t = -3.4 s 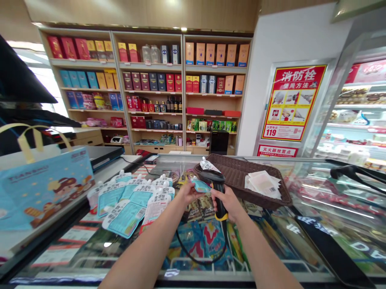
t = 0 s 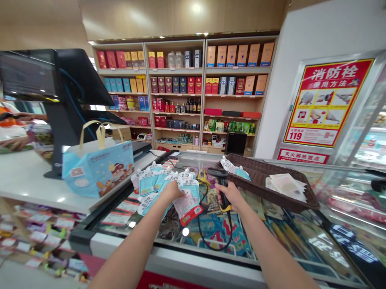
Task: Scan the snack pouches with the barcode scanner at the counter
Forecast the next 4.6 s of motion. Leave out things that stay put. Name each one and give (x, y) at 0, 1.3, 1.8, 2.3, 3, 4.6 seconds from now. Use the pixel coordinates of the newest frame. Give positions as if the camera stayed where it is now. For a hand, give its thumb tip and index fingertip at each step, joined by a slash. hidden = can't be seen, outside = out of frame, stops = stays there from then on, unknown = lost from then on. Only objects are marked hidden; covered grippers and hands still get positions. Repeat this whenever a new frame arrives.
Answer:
black and yellow barcode scanner: (222, 183) (221, 191) (242, 180) (279, 181) (237, 181) (215, 191)
red and white snack pouch: hidden (192, 173) (220, 171) (246, 169) (245, 175) (245, 175)
blue snack pouch: (189, 185) (189, 185) (189, 185) (189, 185) (189, 185) (188, 174)
right hand: (213, 184)/(217, 183) (213, 196)/(217, 194) (233, 182)/(236, 181) (269, 181)/(271, 180) (229, 182)/(233, 183) (207, 197)/(211, 195)

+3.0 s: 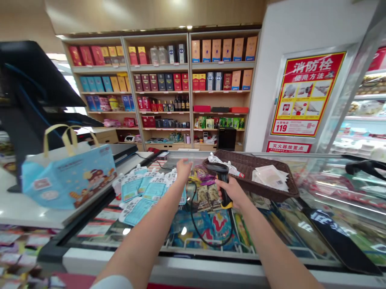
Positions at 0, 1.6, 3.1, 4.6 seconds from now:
black and yellow barcode scanner: (222, 178) (200, 190) (254, 171) (200, 183)
blue snack pouch: (180, 191) (171, 175) (239, 165) (232, 172)
left hand: (191, 162)/(188, 159) (167, 164)/(166, 168) (234, 157)/(232, 156) unknown
right hand: (213, 180)/(218, 180) (192, 197)/(197, 194) (245, 170)/(248, 171) (191, 188)/(197, 187)

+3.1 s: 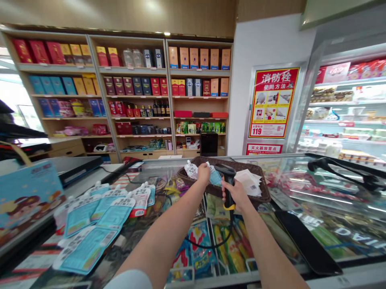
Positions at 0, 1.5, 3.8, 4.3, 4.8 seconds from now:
black and yellow barcode scanner: (229, 181) (171, 201) (244, 183) (209, 186) (166, 197)
blue snack pouch: (213, 175) (205, 184) hidden hidden hidden
blue snack pouch: (116, 213) hidden (219, 172) (220, 178) (220, 178)
right hand: (219, 181)/(223, 180) (158, 209)/(169, 205) (232, 184)/(237, 184) (198, 189)/(204, 188) (154, 204)/(164, 200)

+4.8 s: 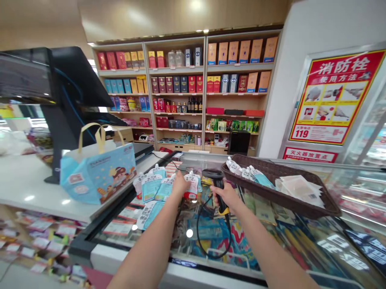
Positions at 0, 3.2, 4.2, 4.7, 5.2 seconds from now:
black and yellow barcode scanner: (218, 184) (264, 183) (218, 189) stops
red and white snack pouch: (191, 185) (270, 180) stops
blue snack pouch: (198, 184) (198, 184) (196, 183) (192, 175) (191, 175)
right hand: (208, 187)/(215, 187) (254, 184)/(257, 185) (209, 194)/(215, 194) (211, 196)/(216, 194) (210, 197)/(216, 198)

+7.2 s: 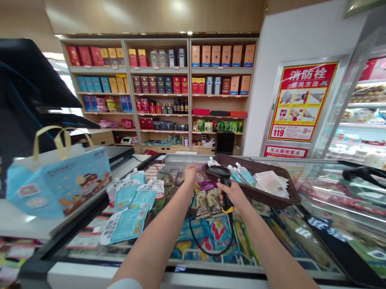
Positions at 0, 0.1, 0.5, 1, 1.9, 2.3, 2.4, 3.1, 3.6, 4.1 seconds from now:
black and yellow barcode scanner: (224, 182) (215, 182) (196, 191) (199, 194) (192, 200) (193, 198) (201, 191) (272, 185) (262, 186) (208, 184)
blue snack pouch: (144, 197) (144, 197) (148, 201) (155, 186) (161, 183) (163, 182) (175, 176) (256, 165) (248, 176) (248, 176)
right hand: (215, 183)/(220, 183) (205, 184)/(211, 184) (187, 195)/(194, 195) (189, 198)/(196, 198) (184, 209)/(188, 205) (184, 207)/(190, 204) (193, 197)/(199, 196) (261, 185)/(266, 188) (252, 186)/(256, 187) (198, 188)/(204, 188)

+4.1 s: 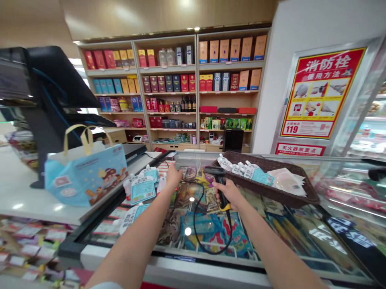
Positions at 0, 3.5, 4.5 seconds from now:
black and yellow barcode scanner: (220, 180) (236, 184) (213, 184)
blue snack pouch: (134, 218) (134, 218) (179, 203)
right hand: (210, 183)/(216, 183) (225, 186)/(231, 187) (204, 189)/(209, 188)

